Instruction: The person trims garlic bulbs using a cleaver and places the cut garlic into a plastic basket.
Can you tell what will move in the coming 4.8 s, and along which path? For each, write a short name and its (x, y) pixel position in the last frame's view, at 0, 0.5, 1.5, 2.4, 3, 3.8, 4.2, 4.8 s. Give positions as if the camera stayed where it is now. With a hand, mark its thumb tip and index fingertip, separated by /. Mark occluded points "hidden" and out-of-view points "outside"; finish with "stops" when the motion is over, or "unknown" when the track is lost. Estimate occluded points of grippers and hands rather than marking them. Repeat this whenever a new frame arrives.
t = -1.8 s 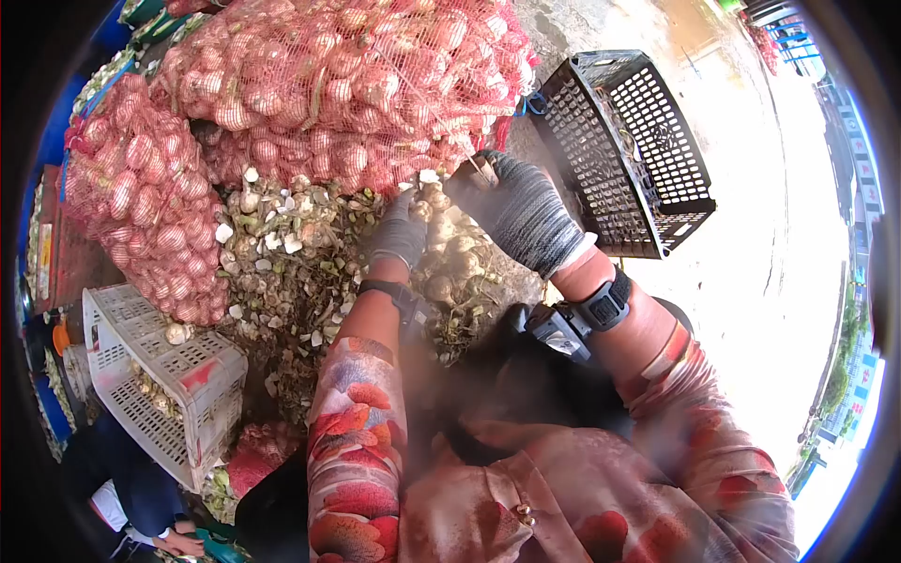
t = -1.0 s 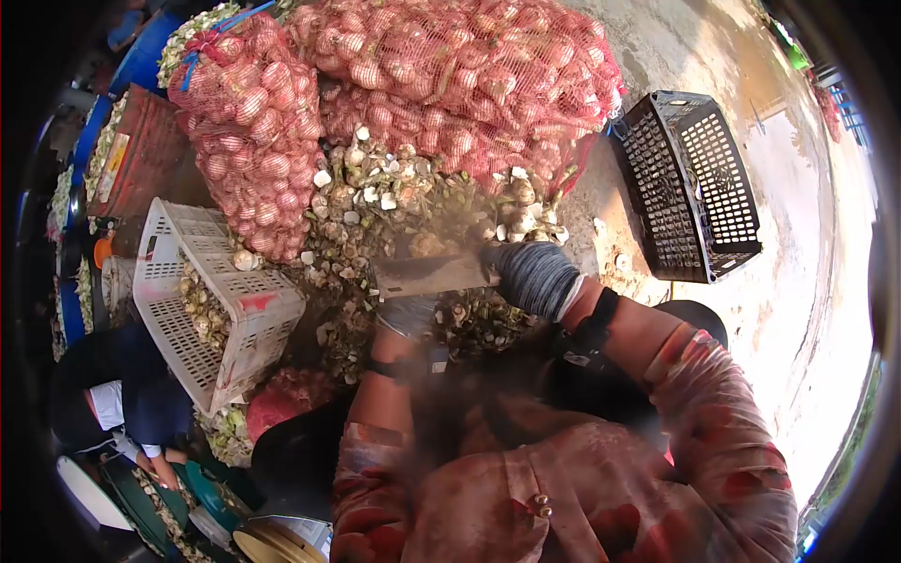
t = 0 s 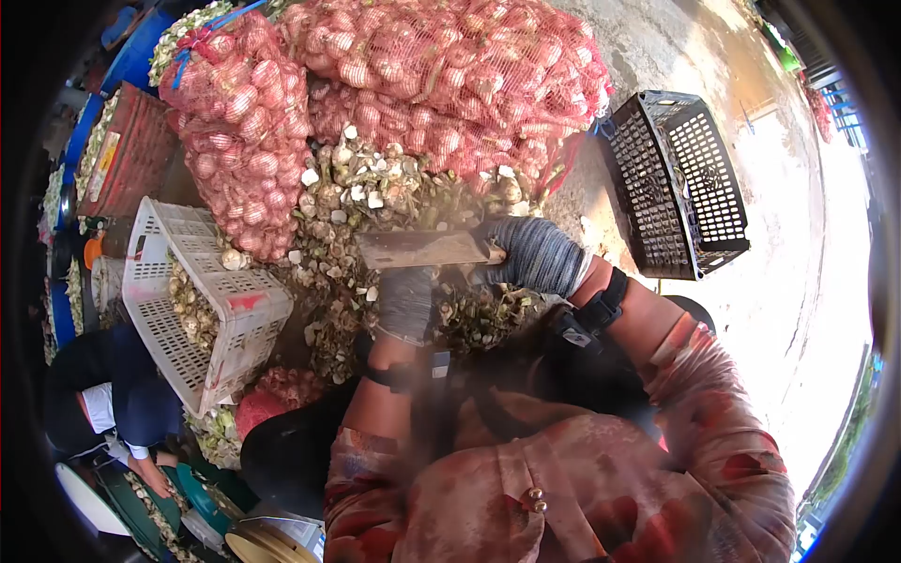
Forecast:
cleaver: (425, 249) (499, 120) (442, 207) (422, 271) (448, 281) (418, 313) (456, 241) (424, 245)
garlic bulb: hidden hidden hidden (413, 244) (429, 255) (415, 269) (436, 290) (456, 275)
left hand: (434, 245)/(436, 239) (364, 206)/(364, 195) (436, 266)/(432, 259) (425, 264)/(414, 240) (443, 278)/(435, 250) (421, 306)/(410, 278) (465, 305)/(448, 274) (433, 254)/(463, 241)
right hand: (478, 275)/(477, 243) (520, 185)/(530, 191) (466, 252)/(482, 244) (491, 274)/(484, 259) (499, 280)/(493, 257) (494, 297)/(476, 284) (505, 260)/(503, 246) (460, 292)/(463, 257)

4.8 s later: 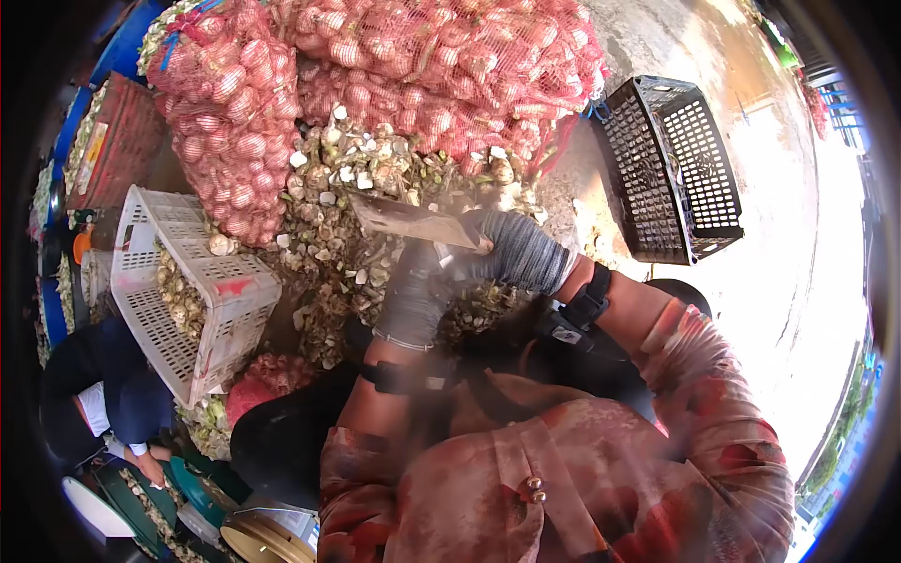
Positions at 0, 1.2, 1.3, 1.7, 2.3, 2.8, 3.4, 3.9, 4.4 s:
cleaver: (415, 222) (614, 72) (610, 70) (471, 194) (439, 256) (451, 177) (451, 165) (449, 190) (416, 277)
garlic bulb: hidden hidden hidden (477, 238) (430, 242) (454, 243) (445, 231) (415, 225) (417, 235)
left hand: (425, 231)/(455, 218) (528, 167)/(498, 152) (513, 185)/(495, 173) (469, 211)/(465, 194) (451, 268)/(427, 237) (426, 227)/(450, 206) (450, 249)/(445, 233) (437, 239)/(437, 207) (427, 260)/(403, 226)
right hand: (452, 270)/(455, 236) (602, 146)/(597, 144) (598, 146)/(594, 145) (528, 223)/(529, 199) (498, 256)/(492, 239) (455, 252)/(458, 235) (465, 227)/(476, 215) (463, 241)/(476, 241) (494, 269)/(476, 250)

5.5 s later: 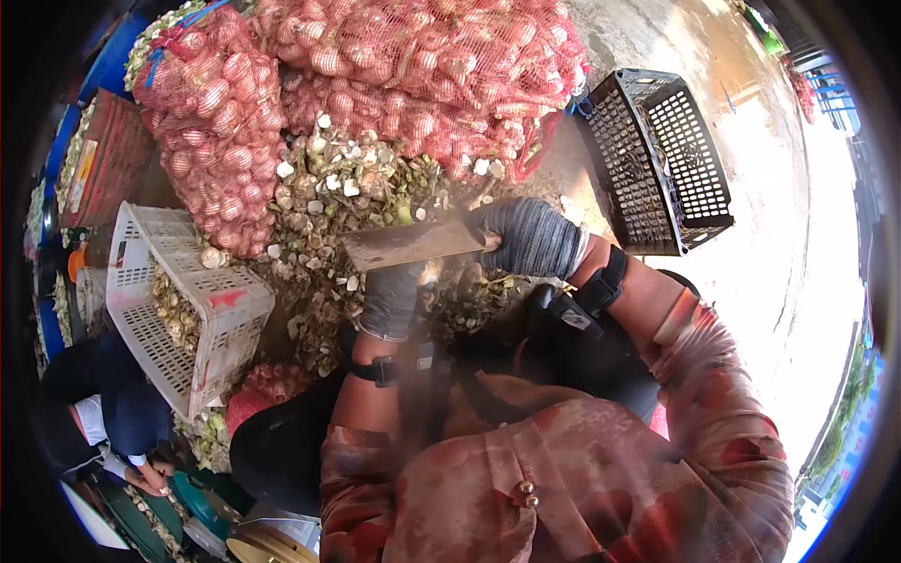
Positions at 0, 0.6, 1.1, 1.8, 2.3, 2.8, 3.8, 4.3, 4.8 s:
cleaver: (414, 243) (460, 121) (445, 197) (415, 275) (424, 208) (417, 264) (429, 232) (449, 147) (427, 219)
garlic bulb: (428, 269) (168, 280) hidden hidden hidden hidden hidden hidden hidden
garlic bulb: hidden hidden hidden (408, 249) (401, 247) (399, 243) (390, 235) (150, 267) (196, 240)
left hand: (428, 246)/(424, 231) (297, 206)/(317, 192) (474, 230)/(468, 217) (430, 267)/(412, 242) (443, 252)/(404, 219) (426, 255)/(413, 232) (387, 251)/(381, 237) (424, 212)/(408, 221) (437, 219)/(425, 202)
right hand: (477, 256)/(469, 233) (507, 177)/(523, 174) (499, 223)/(499, 208) (485, 274)/(471, 258) (485, 240)/(489, 220) (486, 265)/(482, 250) (484, 249)/(487, 236) (497, 193)/(510, 190) (486, 235)/(487, 224)

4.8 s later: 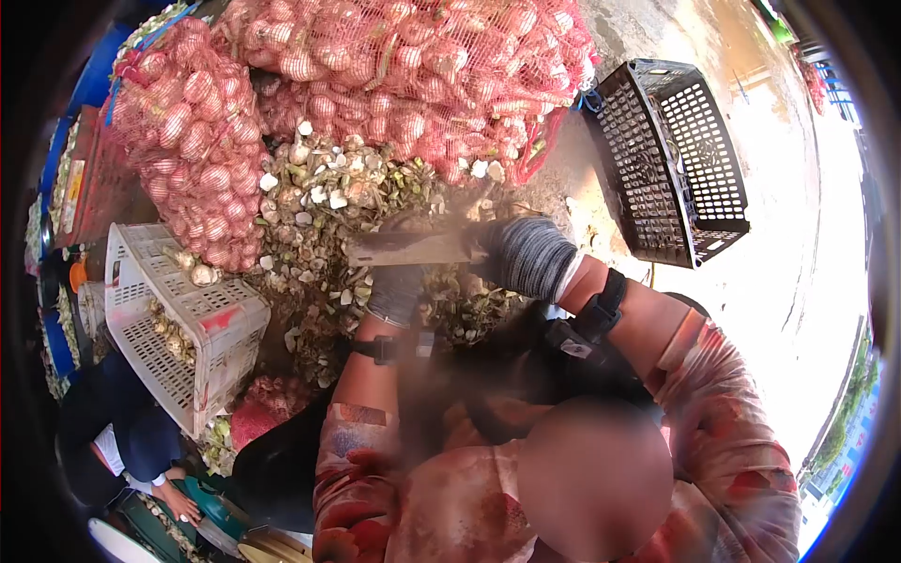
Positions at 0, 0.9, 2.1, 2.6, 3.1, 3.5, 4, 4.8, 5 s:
cleaver: (414, 248) (450, 217) (461, 123) (489, 110) (442, 229) (397, 171) (389, 263) (470, 163) (468, 104)
garlic bulb: (411, 228) (389, 305) hidden hidden hidden hidden hidden hidden hidden
garlic bulb: hidden hidden hidden hidden hidden (397, 274) (297, 289) (150, 314) hidden
left hand: (428, 239)/(415, 218) (426, 302)/(379, 277) (179, 309)/(194, 280) (491, 211)/(466, 201) (399, 246)/(399, 232) (421, 274)/(394, 245) (406, 274)/(395, 244) (195, 296)/(198, 266) (281, 230)/(292, 217)
right hand: (480, 266)/(482, 250) (489, 248)/(500, 242) (503, 204)/(521, 202) (521, 184)/(530, 181) (500, 260)/(507, 251) (419, 263)/(438, 247) (455, 282)/(460, 263) (511, 216)/(519, 212) (502, 186)/(522, 183)

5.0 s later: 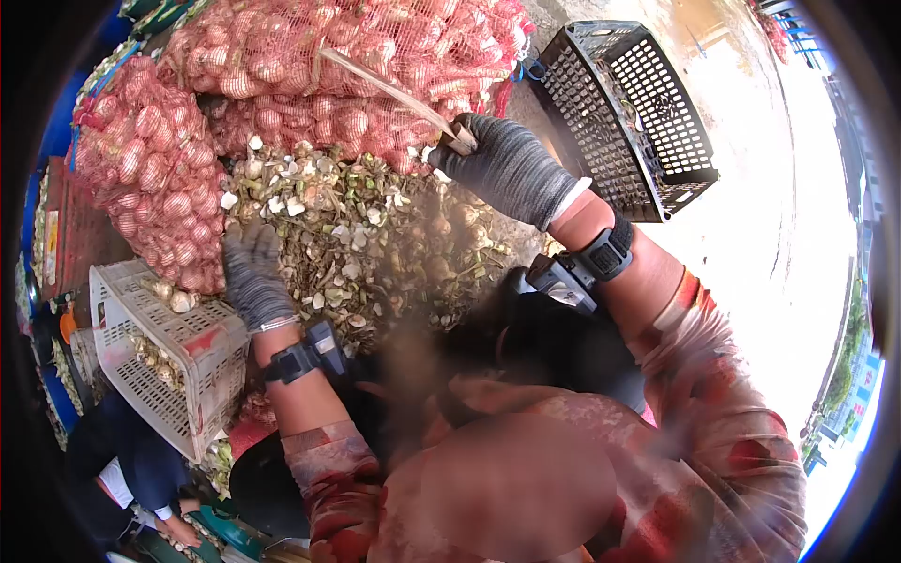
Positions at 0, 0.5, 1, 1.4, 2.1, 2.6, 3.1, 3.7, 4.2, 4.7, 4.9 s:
cleaver: (389, 90) (393, 128) (415, 217) (344, 152) (334, 283) (406, 156) (485, 35) (361, 248) (338, 161) (339, 281) (341, 294)
garlic bulb: hidden hidden (329, 249) (328, 270) (333, 251) (180, 324) hidden hidden hidden hidden hidden
garlic bulb: hidden hidden hidden hidden hidden hidden hidden hidden (339, 271) (332, 252) (337, 259)
left hand: (238, 242)/(248, 229) (432, 212)/(419, 214) (338, 263)/(330, 252) (333, 269)/(328, 235) (354, 268)/(353, 251) (190, 322)/(192, 290) (484, 178)/(475, 163) (371, 251)/(369, 234) (364, 264)/(342, 239) (361, 272)/(348, 250) (360, 276)/(338, 255)
right hand: (432, 162)/(456, 157) (447, 184)/(458, 172) (448, 245)/(452, 233) (354, 242)/(375, 256) (412, 278)/(407, 262) (445, 193)/(464, 191) (484, 130)/(482, 117) (433, 248)/(432, 233) (359, 244)/(378, 236) (415, 277)/(410, 256) (416, 285)/(407, 268)

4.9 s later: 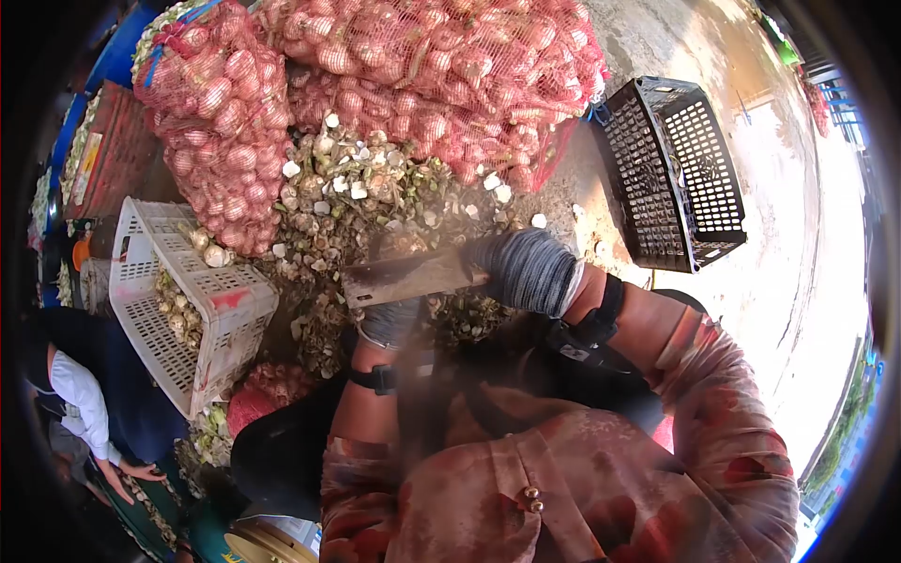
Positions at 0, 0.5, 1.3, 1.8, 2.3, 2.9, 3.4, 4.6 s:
cleaver: (408, 277) (438, 215) (511, 106) (429, 249) (446, 155) (408, 270) (429, 237) (413, 274)
garlic bulb: (403, 246) (387, 263) hidden hidden hidden hidden hidden hidden
garlic bulb: hidden hidden hidden hidden (416, 240) (399, 240) (391, 258) hidden
left hand: (421, 267)/(405, 243) (409, 268)/(374, 245) (506, 237)/(493, 230) (425, 261)/(420, 248) (434, 244)/(418, 224) (419, 257)/(405, 232) (407, 259)/(380, 239) (439, 256)/(419, 233)
right hand: (482, 283)/(476, 266) (504, 242)/(503, 232) (536, 177)/(548, 175) (493, 268)/(493, 258) (447, 231)/(457, 235) (487, 276)/(479, 258) (499, 238)/(496, 230) (485, 283)/(477, 264)

